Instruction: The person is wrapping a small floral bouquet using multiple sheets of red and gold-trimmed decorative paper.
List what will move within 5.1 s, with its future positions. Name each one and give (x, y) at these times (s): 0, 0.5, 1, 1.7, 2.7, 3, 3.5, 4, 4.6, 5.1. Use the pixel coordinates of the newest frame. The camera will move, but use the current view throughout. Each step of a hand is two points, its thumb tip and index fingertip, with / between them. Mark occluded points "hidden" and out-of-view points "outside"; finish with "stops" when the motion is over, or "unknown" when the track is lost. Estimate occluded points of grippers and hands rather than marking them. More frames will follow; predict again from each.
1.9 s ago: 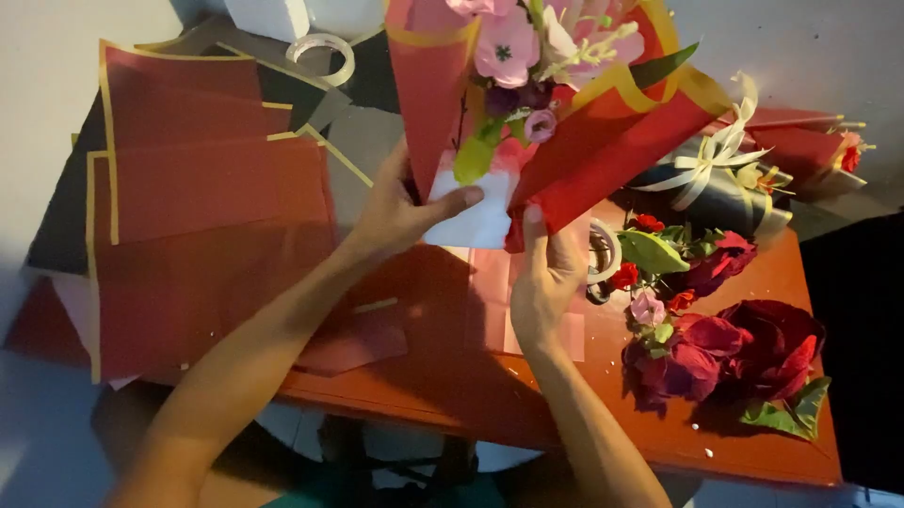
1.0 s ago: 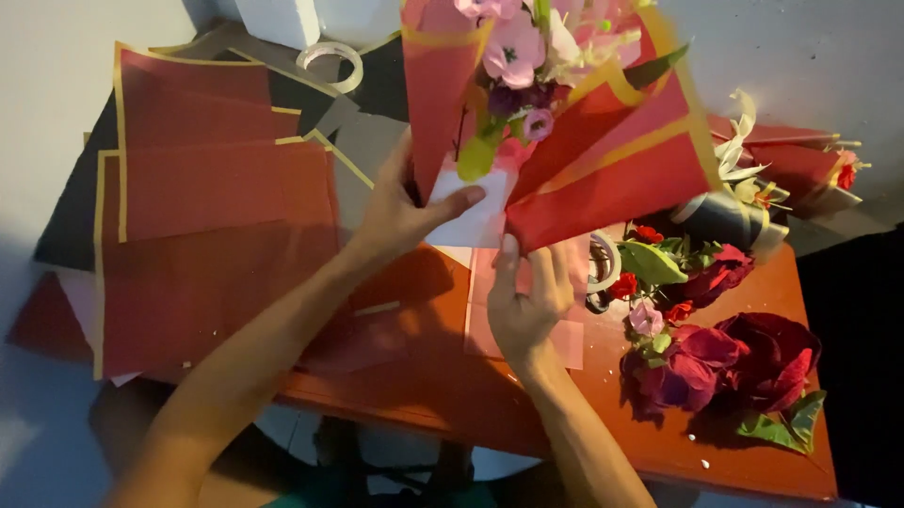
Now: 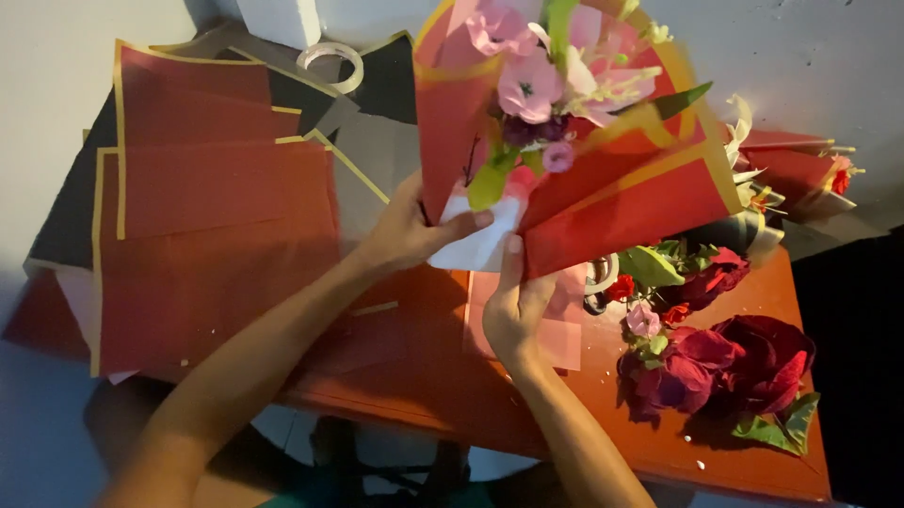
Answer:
pink flower bouquet with white foam base: (523, 124) (495, 100) (524, 126) (522, 118) (510, 108) (483, 97) (504, 106) (479, 89) (497, 99) (489, 100)
red gold-trimmed wrapping sheet: (633, 195) (605, 201) (593, 226) (595, 198) (579, 152) (589, 125) (602, 131) (598, 137) (576, 156) (568, 159)
left hand: (478, 227)/(481, 173) (451, 202)/(454, 167) (484, 210)/(480, 170) (478, 198)/(473, 143) (477, 198)/(475, 151) (459, 187)/(464, 155) (486, 202)/(463, 131) (449, 186)/(439, 140) (477, 195)/(462, 139) (464, 188)/(458, 138)
right hand: (514, 238)/(526, 219) (501, 238)/(484, 231) (462, 247)/(506, 215) (490, 239)/(494, 238) (497, 230)/(483, 230) (486, 227)/(532, 199) (514, 232)/(499, 236) (511, 232)/(504, 246) (454, 249)/(487, 229) (471, 244)/(501, 224)

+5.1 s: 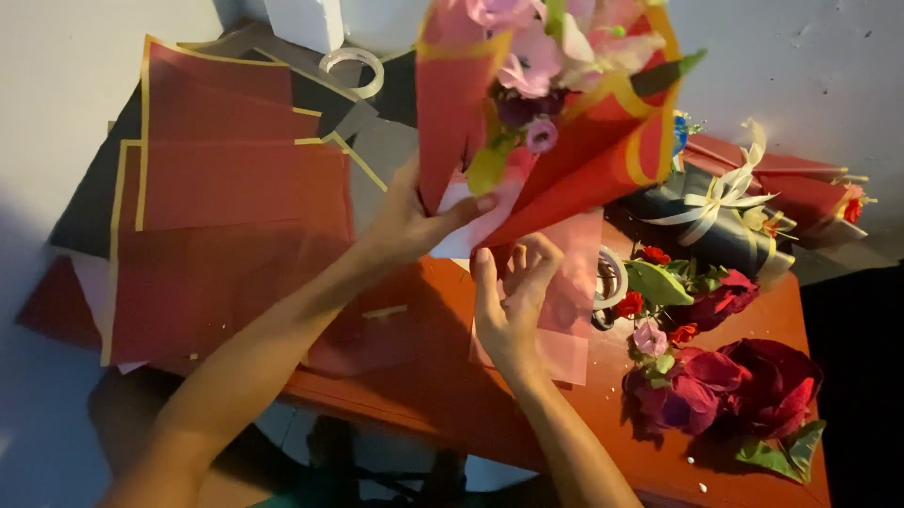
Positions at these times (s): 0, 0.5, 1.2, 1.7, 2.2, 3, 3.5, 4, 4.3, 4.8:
pink flower bouquet with white foam base: (514, 116) (497, 97) (504, 109) (507, 102) (509, 110) (538, 123) (529, 125) (552, 139) (541, 118) (538, 120)
red gold-trimmed wrapping sheet: (586, 176) (569, 163) (585, 165) (597, 158) (577, 176) (607, 205) (573, 204) (593, 228) (574, 191) (568, 209)
left hand: (484, 201)/(481, 151) (468, 182)/(470, 149) (470, 190)/(487, 163) (499, 217)/(500, 175) (488, 213)/(495, 175) (488, 229)/(496, 178) (485, 217)/(496, 166) (480, 225)/(493, 174) (492, 259)/(502, 167) (477, 266)/(509, 182)
right hand: (485, 255)/(516, 237) (476, 261)/(487, 225) (468, 266)/(509, 224) (481, 257)/(513, 239) (447, 274)/(512, 233) (477, 263)/(534, 233) (466, 273)/(510, 244) (464, 281)/(504, 239) (480, 265)/(525, 217) (491, 262)/(546, 209)

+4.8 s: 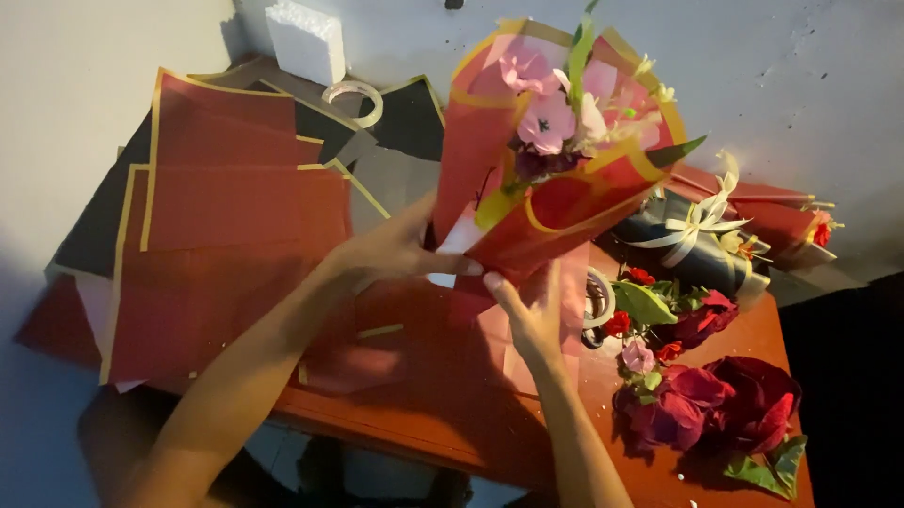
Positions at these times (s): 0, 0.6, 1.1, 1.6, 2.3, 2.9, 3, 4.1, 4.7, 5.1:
pink flower bouquet with white foam base: (530, 148) (529, 155) (543, 169) (537, 172) (536, 194) (551, 188) (557, 187) (556, 178) (577, 227) (573, 221)
red gold-trimmed wrapping sheet: (558, 229) (576, 231) (570, 245) (566, 247) (569, 267) (557, 259) (561, 258) (554, 263) (555, 334) (552, 315)
left hand: (474, 282)/(504, 204) (476, 278)/(497, 216) (479, 288)/(503, 219) (484, 286)/(511, 224) (482, 298)/(518, 239) (487, 301)/(527, 244) (486, 300)/(521, 241) (492, 283)/(511, 233) (511, 289)/(525, 237) (508, 311)/(530, 254)
right hand: (486, 279)/(537, 229) (534, 264)/(544, 240) (537, 269)/(555, 236) (516, 280)/(520, 253) (483, 283)/(487, 273) (480, 293)/(486, 266) (481, 293)/(489, 261) (512, 291)/(523, 261) (554, 296)/(584, 275) (562, 302)/(571, 277)

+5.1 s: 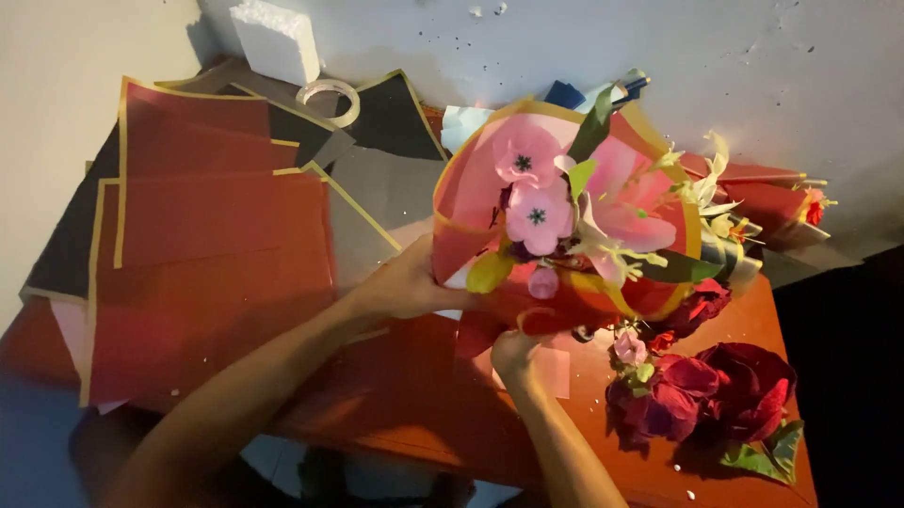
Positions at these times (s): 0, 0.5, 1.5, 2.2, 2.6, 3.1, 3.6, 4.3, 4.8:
pink flower bouquet with white foam base: (545, 223) (541, 210) (479, 145) (383, 163) (351, 179) stops
red gold-trimmed wrapping sheet: (540, 313) (550, 288) (512, 200) (526, 182) (503, 181) (495, 210) (488, 212) (465, 276) (466, 323)
left hand: (491, 314)/(511, 255) (498, 314)/(506, 240) (488, 257)/(481, 199) (387, 195)/(365, 186) (441, 166)/(413, 141) (495, 217)/(488, 210) (487, 233)/(490, 242) (459, 222)/(457, 183) (433, 249)/(478, 223)
right hand: (552, 299)/(561, 272) (555, 293)/(553, 269) (485, 263)/(539, 218) (559, 246)/(564, 235) (572, 261)/(574, 238) (507, 255)/(536, 209) (501, 250)/(521, 235) (505, 256)/(517, 236) (511, 271)/(511, 249)

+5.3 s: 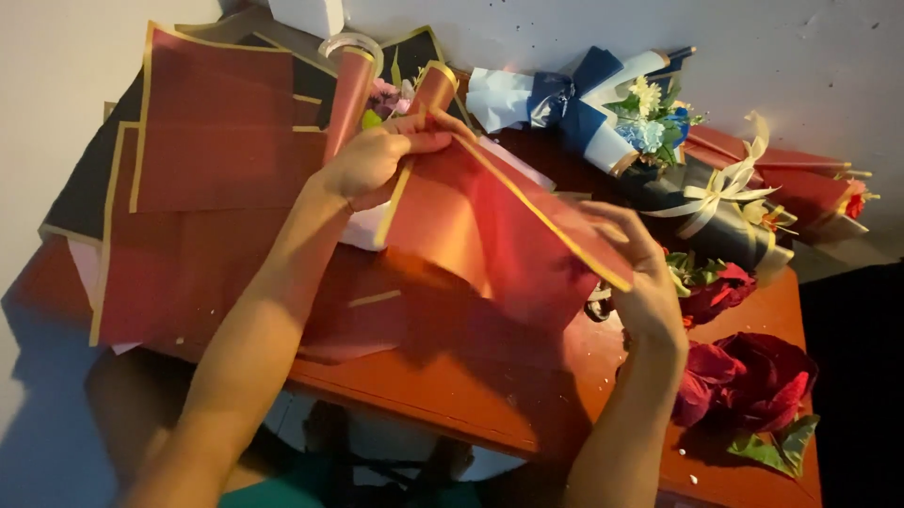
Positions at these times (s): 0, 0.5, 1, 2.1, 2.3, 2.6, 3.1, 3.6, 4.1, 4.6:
red gold-trimmed wrapping sheet: (497, 237) (517, 241) (506, 240) (487, 282) (481, 281) (477, 287) (481, 283) (474, 279) (465, 300) (453, 265)
left hand: (448, 134)/(463, 127) (425, 131)/(439, 139) (439, 141)/(451, 145) (475, 210)/(490, 172) (487, 196)/(481, 195) (482, 204)/(475, 220) (492, 174)/(478, 191) (498, 184)/(490, 187) (502, 185)/(497, 191) (471, 138)/(472, 150)
right hand: (580, 241)/(583, 196) (647, 240)/(628, 251) (651, 273)/(628, 290) (517, 255)/(521, 275) (493, 267)/(503, 276) (500, 246)/(508, 272) (511, 229)/(519, 262) (489, 247)/(503, 263) (497, 227)/(483, 254) (496, 325)/(496, 319)

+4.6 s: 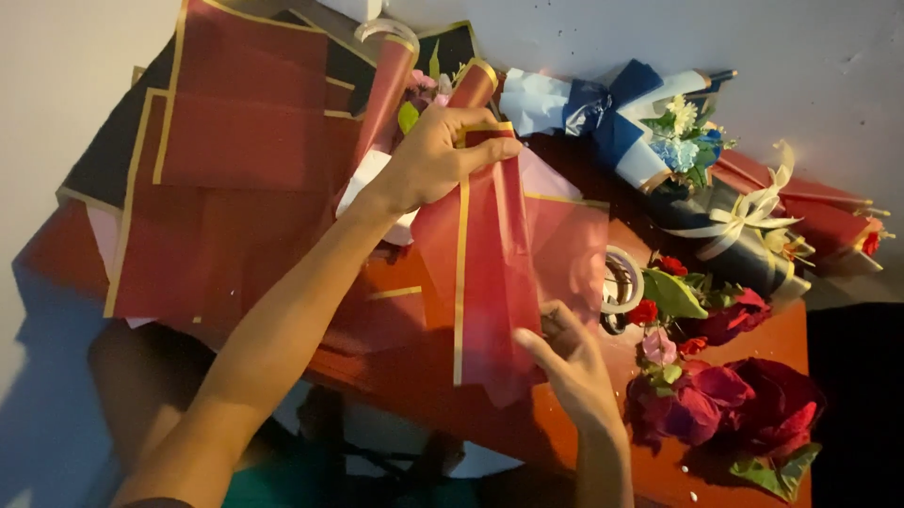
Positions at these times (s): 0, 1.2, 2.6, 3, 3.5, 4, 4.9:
red gold-trimmed wrapping sheet: (483, 268) (452, 289) (568, 179) (564, 207) (577, 174) (560, 164) (546, 180)
left hand: (518, 143)/(515, 155) (517, 162)/(514, 175) (565, 210)/(609, 167) (593, 271)/(620, 164) (612, 270)/(589, 135) (594, 226)/(580, 166) (403, 159)/(344, 123)
right hand: (519, 332)/(517, 325) (476, 338)/(460, 332) (574, 220)/(531, 216) (523, 247)/(530, 256) (563, 207)/(539, 195) (557, 218)/(536, 199) (542, 211)/(551, 220)

